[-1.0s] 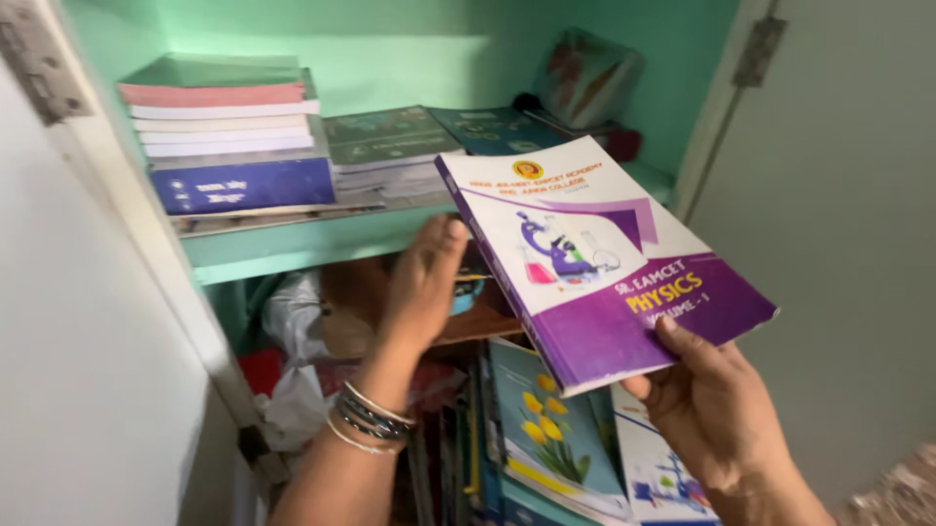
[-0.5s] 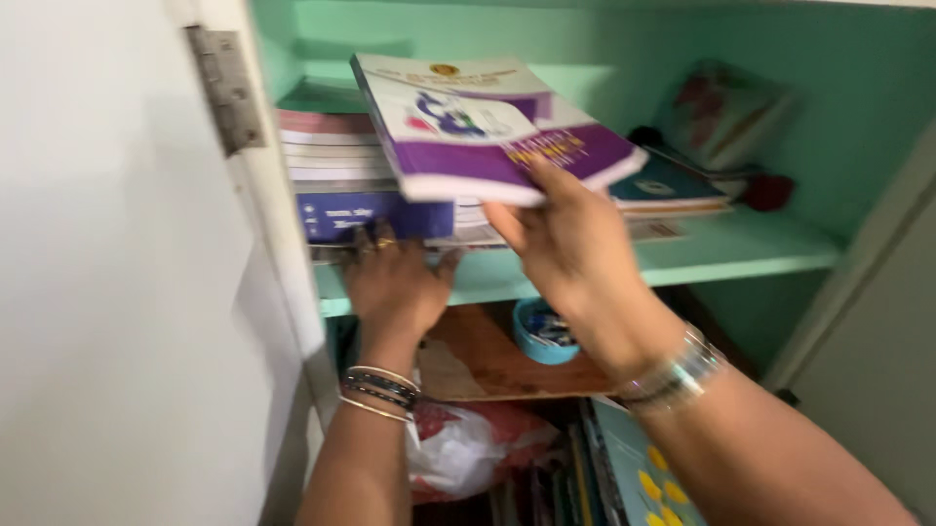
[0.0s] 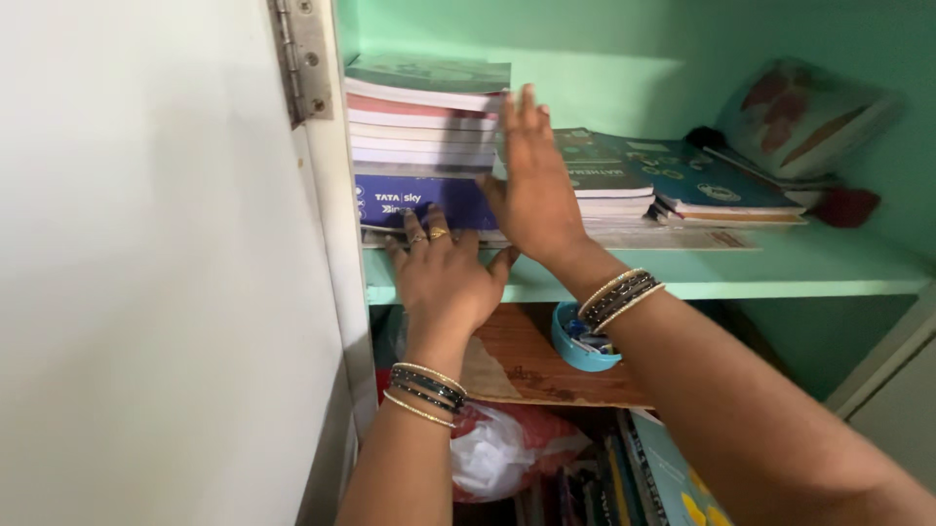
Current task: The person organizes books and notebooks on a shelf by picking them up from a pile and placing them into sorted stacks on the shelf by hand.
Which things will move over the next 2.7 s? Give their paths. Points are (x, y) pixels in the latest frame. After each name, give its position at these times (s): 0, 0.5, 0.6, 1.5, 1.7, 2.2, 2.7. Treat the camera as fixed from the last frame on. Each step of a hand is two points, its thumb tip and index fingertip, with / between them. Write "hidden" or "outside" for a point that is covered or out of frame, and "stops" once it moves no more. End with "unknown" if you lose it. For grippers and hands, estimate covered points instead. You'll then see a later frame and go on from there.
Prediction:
left hand: (515, 250)/(467, 233) (514, 253)/(468, 240) (516, 253)/(469, 240) (524, 258)/(473, 240) (525, 256)/(474, 237) (528, 268)/(484, 238) outside/(848, 510)
right hand: (482, 175)/(520, 93) (479, 154)/(491, 85) (486, 146)/(495, 85) (509, 113)/(480, 77) (505, 121)/(479, 68) (708, 362)/(705, 289) outside

